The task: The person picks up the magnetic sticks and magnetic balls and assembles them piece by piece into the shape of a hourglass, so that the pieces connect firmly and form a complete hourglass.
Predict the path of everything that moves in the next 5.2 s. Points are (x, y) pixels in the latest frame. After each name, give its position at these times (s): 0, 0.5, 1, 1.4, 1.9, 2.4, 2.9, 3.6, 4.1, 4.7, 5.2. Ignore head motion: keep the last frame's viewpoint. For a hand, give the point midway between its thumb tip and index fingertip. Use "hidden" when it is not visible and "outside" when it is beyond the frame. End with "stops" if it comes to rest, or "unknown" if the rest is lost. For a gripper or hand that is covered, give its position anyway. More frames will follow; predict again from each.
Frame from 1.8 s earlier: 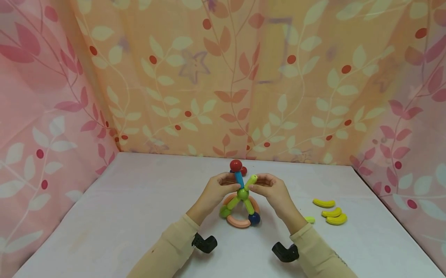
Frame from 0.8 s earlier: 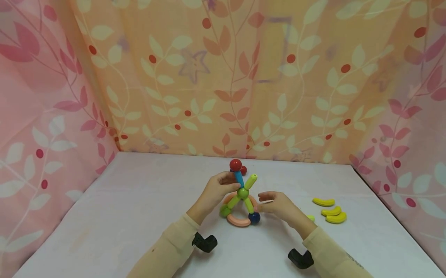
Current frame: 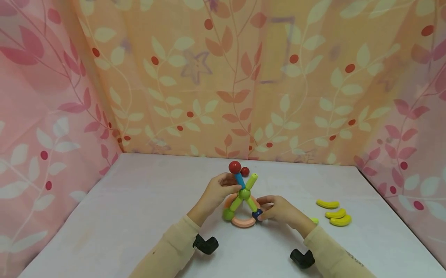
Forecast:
red magnetic ball: (245, 171) (245, 171) (245, 171) (245, 171) (244, 172) (250, 176) (264, 165) (260, 168) stops
right hand: (257, 212) (257, 178) (252, 170) (247, 170) (244, 171) (248, 175) (264, 163) (260, 166) (257, 167) (261, 166) (290, 176)

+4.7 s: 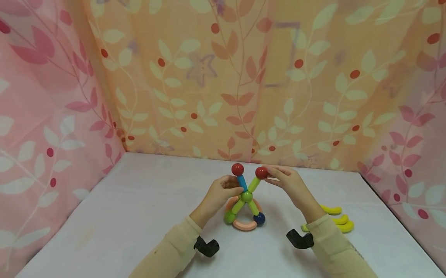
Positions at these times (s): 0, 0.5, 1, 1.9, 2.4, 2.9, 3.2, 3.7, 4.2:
yellow curved magnetic stick: (346, 227) (346, 227) (346, 227) (346, 227) (343, 229) (339, 224) (339, 225) (316, 199) (293, 173)
yellow curved magnetic stick: (341, 221) (341, 221) (341, 221) (341, 221) (341, 221) (334, 217) (332, 217) (332, 217) hidden
right hand: (264, 168) (293, 180) (325, 197) (359, 232) (351, 226) (346, 221) (346, 220) unknown

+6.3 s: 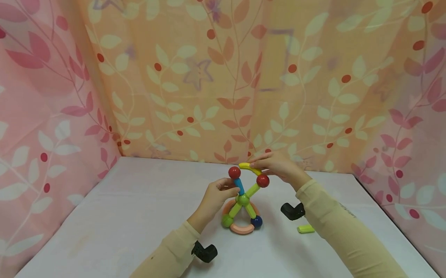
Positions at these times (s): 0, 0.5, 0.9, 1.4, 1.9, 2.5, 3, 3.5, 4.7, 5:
red magnetic ball: (263, 181) (263, 181) (263, 181) (263, 181) (263, 181) (266, 182) (264, 180) (264, 180) (256, 171) (256, 171)
yellow curved magnetic stick: (250, 168) (251, 169) (251, 169) (252, 170) (251, 170) (250, 170) (250, 170) (250, 170) (240, 167) (240, 167)
left hand: (239, 186) (238, 186) (238, 187) (239, 187) (239, 188) (236, 180) (232, 175) stops
right hand: (249, 164) (248, 166) (248, 166) (248, 168) (250, 168) (263, 178) (262, 178) (263, 190) (255, 208) (263, 202)

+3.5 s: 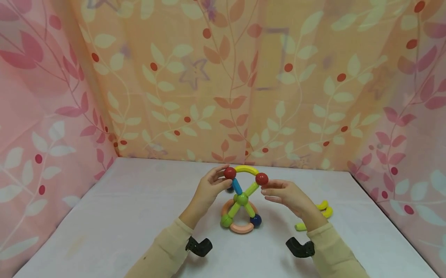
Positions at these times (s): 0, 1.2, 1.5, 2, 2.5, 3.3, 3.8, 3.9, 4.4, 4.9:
red magnetic ball: (261, 179) (253, 170) stops
yellow curved magnetic stick: (247, 168) (237, 166) stops
light green straight magnetic stick: (301, 226) (301, 226) (301, 226) (301, 226) (301, 226) (297, 225) (257, 197) (253, 195) (247, 191) (245, 191)
right hand: (261, 188) (253, 207) (261, 201) (294, 203) (304, 216) (290, 226) (256, 197) (253, 193) (247, 189) (246, 190)

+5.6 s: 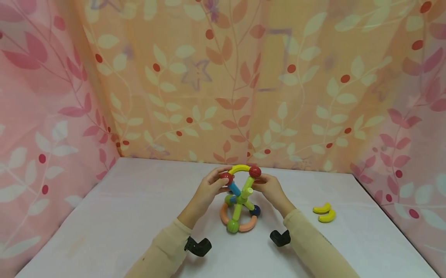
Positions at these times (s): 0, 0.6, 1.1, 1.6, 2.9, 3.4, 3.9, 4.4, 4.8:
dark blue magnetic ball: hidden hidden hidden (240, 187) (262, 190) (254, 188) stops
right hand: (250, 180) (237, 180) (231, 185) (239, 187) (258, 189) (251, 188) stops

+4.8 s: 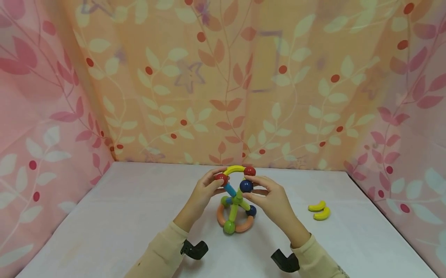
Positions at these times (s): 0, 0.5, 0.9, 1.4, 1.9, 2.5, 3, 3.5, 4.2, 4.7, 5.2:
yellow curved magnetic stick: (323, 215) (323, 215) (323, 215) (323, 215) (323, 215) (323, 215) (320, 214) (313, 207) (304, 197) (275, 180) (265, 177)
yellow curved magnetic stick: (318, 208) (318, 208) (318, 208) (318, 208) (318, 208) (318, 208) (317, 207) (308, 204) (298, 200) (300, 206) (300, 206)
right hand: (244, 187) (246, 188) (244, 187) (256, 181) (293, 181) (325, 195) (330, 212) unknown

